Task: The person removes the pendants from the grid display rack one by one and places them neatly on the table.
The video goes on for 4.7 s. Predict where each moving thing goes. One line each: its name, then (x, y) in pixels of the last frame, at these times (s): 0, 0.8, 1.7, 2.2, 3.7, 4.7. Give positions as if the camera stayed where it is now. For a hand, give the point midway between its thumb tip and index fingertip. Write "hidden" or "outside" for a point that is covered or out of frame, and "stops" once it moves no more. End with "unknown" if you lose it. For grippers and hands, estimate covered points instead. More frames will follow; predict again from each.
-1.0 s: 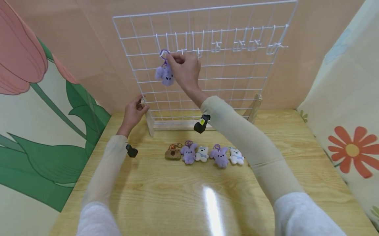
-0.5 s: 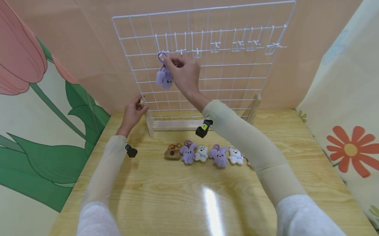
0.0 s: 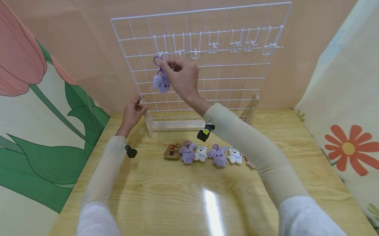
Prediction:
purple plush bunny keychain: (162, 82) (156, 105) (156, 123) (156, 130) (154, 157) (158, 156)
right hand: (168, 63) (160, 87) (162, 108) (163, 116) (159, 147) (160, 145)

